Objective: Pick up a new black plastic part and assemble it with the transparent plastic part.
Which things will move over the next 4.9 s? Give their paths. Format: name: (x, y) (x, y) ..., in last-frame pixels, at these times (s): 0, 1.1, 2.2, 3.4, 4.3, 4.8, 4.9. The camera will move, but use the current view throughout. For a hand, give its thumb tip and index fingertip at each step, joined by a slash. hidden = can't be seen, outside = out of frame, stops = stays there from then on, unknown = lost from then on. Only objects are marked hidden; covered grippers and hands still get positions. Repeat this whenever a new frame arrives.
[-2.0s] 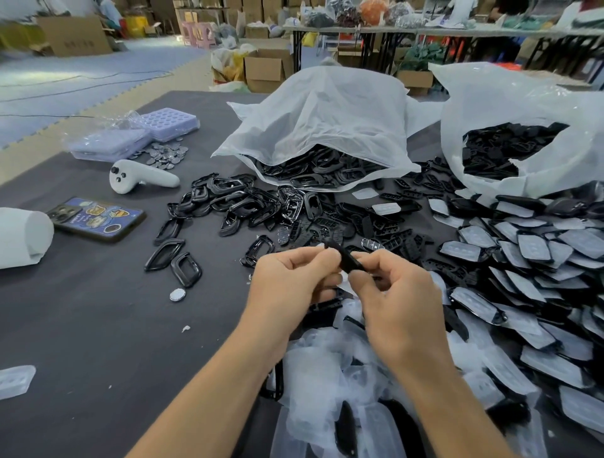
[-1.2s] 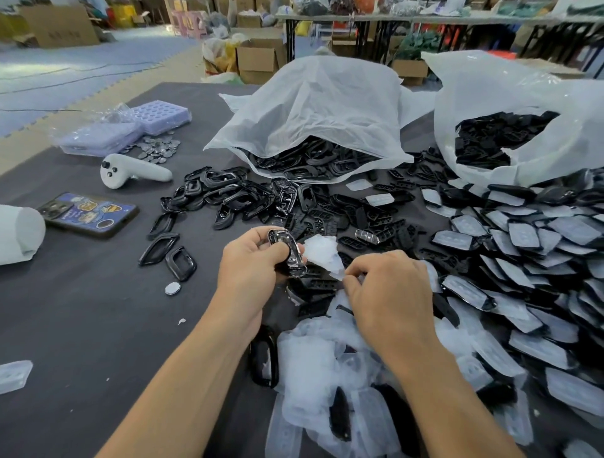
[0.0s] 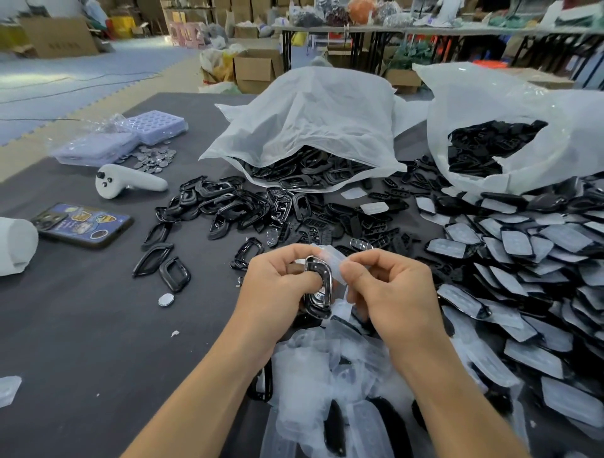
black plastic key fob frame: (318, 286) (335, 292) (336, 286) (336, 280) (337, 273) stops
translucent plastic cover: (336, 263) (337, 278) (335, 284) (335, 280) (335, 274) stops
left hand: (321, 283)/(333, 260) (339, 284)/(352, 270) (327, 299)/(349, 266) (321, 276)/(331, 272) (326, 291)/(331, 269) (330, 289)/(345, 274) (325, 286)/(344, 276)
right hand: (341, 265)/(340, 269) (332, 267)/(341, 266) (336, 269)/(343, 273) (339, 272)/(332, 263) (348, 265)/(347, 252) stops

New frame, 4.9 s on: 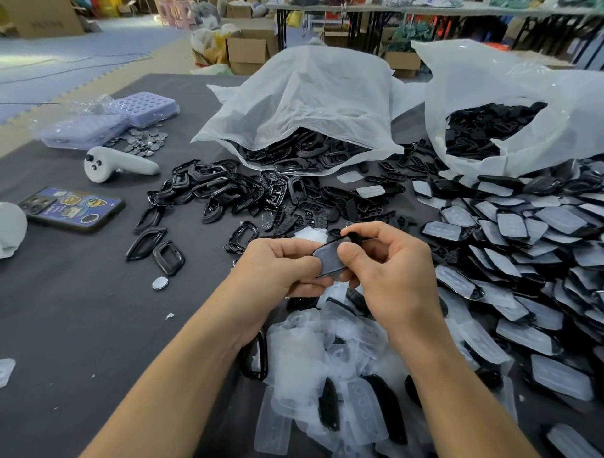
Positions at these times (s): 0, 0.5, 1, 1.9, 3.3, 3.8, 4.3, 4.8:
translucent plastic cover: (331, 257) (328, 248) (328, 256) (329, 258) (329, 263) (332, 273) (330, 254) (332, 252)
left hand: (319, 269)/(338, 260) (315, 259)/(325, 250) (324, 282)/(336, 255) (320, 277)/(336, 263) (320, 257)/(331, 260) (323, 261)/(338, 264) (314, 266)/(326, 268) (314, 262)/(337, 257)
right hand: (342, 244)/(342, 234) (341, 243)/(349, 242) (344, 247)/(347, 250) (343, 236)/(347, 253) (337, 254)/(334, 250) (335, 256)/(333, 257) (339, 256)/(341, 230) (333, 269)/(333, 236)

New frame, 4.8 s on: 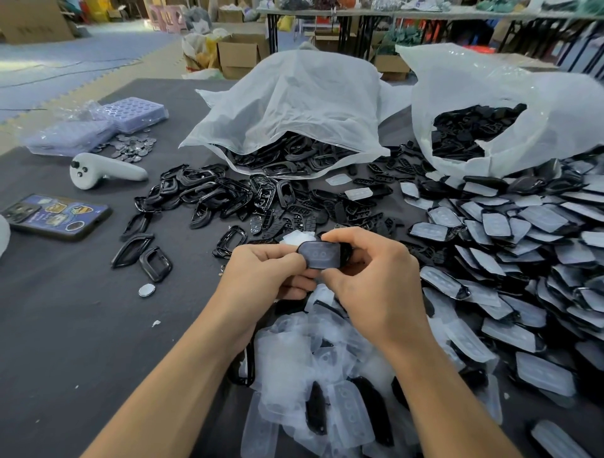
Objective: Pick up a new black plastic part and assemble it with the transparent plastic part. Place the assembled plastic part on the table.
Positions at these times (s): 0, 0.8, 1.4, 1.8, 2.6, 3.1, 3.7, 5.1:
black plastic key fob frame: (324, 254) (323, 256) (321, 259) (324, 251) (329, 240) (326, 244) (318, 255) (418, 217)
translucent plastic cover: (319, 255) (319, 256) (317, 260) (320, 251) (325, 239) (322, 243) (314, 255) (416, 216)
left hand: (302, 264)/(324, 259) (299, 263)/(322, 252) (296, 264)/(316, 256) (290, 258)/(320, 247) (292, 228)/(314, 230) (300, 245)/(301, 240) (298, 260)/(301, 249) (236, 237)/(243, 220)
right hand: (320, 271)/(320, 239) (321, 274)/(320, 242) (319, 275)/(317, 245) (334, 252)/(330, 241) (337, 242)/(337, 234) (335, 246)/(334, 237) (309, 275)/(309, 240) (344, 229)/(334, 226)

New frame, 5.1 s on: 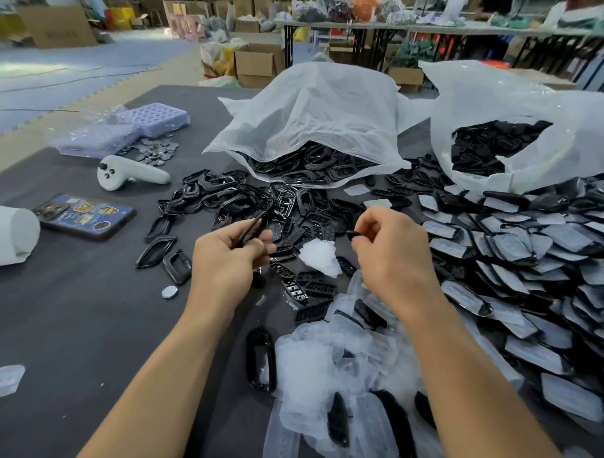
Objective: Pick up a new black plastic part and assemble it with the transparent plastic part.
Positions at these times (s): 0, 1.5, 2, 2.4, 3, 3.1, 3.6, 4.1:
black plastic key fob frame: (251, 231) (311, 257) (318, 264) (325, 272) (307, 264) (310, 267) (318, 279) (296, 253)
black plastic button insert: (354, 234) (355, 247) (325, 261) (326, 269) (309, 266) (312, 269) (319, 280) (299, 256)
left hand: (257, 243)/(266, 227) (308, 263)/(313, 231) (317, 263)/(328, 242) (317, 272)/(337, 253) (313, 255)/(318, 245) (315, 256)/(320, 246) (318, 261)/(321, 259) (296, 244)/(308, 242)
right hand: (365, 241)/(356, 236) (356, 260)/(360, 251) (333, 262)/(328, 274) (331, 267)/(334, 286) (317, 258)/(336, 287) (321, 259)/(329, 278) (322, 270)/(331, 281) (364, 264)/(362, 270)

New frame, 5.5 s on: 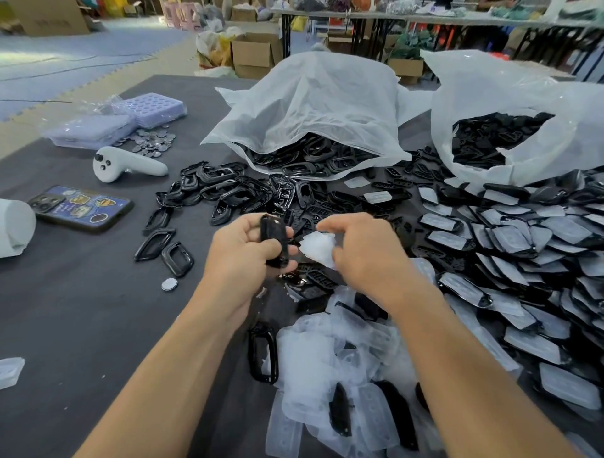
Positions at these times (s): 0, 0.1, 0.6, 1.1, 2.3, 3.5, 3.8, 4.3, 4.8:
black plastic key fob frame: (274, 241) (273, 245) (299, 275) (300, 279) (301, 283) (317, 261) (314, 268) (312, 266) (317, 263)
black plastic button insert: (275, 241) (274, 245) (300, 274) (300, 278) (301, 282) (318, 259) (315, 264) (313, 264) (317, 261)
translucent plastic cover: hidden hidden (323, 258) (319, 252) (321, 239) (341, 266) (346, 266) (335, 261) (348, 249)
left hand: (277, 251)/(281, 228) (276, 254)/(278, 225) (289, 284)/(313, 246) (290, 288)/(312, 254) (288, 292)/(313, 258) (317, 269)/(331, 238) (315, 276)/(333, 245) (311, 278)/(333, 251) (321, 274)/(338, 248)
right hand: (338, 249)/(314, 231) (333, 256)/(306, 235) (335, 260)/(313, 246) (329, 243)/(320, 251) (345, 231)/(330, 241) (342, 255)/(336, 249) (345, 249)/(349, 243) (331, 263)/(336, 263) (344, 246)/(340, 250)

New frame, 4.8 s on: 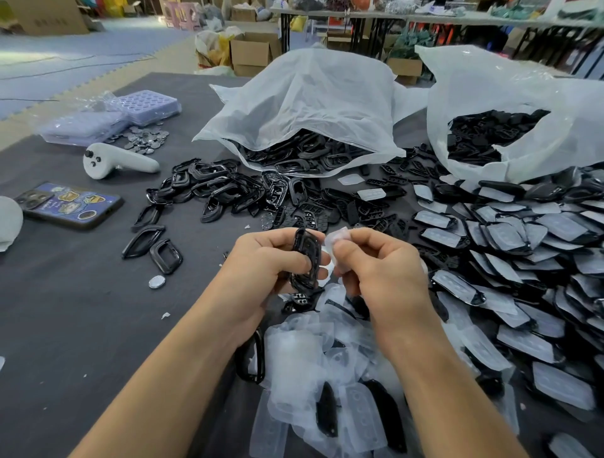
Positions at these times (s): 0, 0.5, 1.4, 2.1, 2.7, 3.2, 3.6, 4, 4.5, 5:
black plastic key fob frame: (305, 261) (306, 256) (320, 255) (331, 259) (325, 252) (313, 258) (313, 257) (329, 255) stops
translucent plastic cover: (337, 246) (325, 250) (320, 264) (331, 256) (324, 250) (313, 257) (312, 256) (325, 255) stops
left hand: (310, 271)/(326, 245) (309, 265)/(324, 243) (334, 258)/(337, 245) (326, 262)/(349, 247) (319, 252)/(340, 243) (308, 243)/(319, 242) (300, 247)/(314, 240) (304, 261)/(319, 255) (305, 259)/(313, 254) (303, 263)/(321, 259)
right hand: (333, 243)/(328, 247) (325, 245)/(321, 247) (323, 249)/(325, 252) (340, 238)/(342, 251) (326, 241)/(331, 258) (313, 252)/(320, 261) (314, 263)/(313, 252) (336, 250)/(330, 237) (336, 256)/(326, 234) (333, 256)/(322, 236)

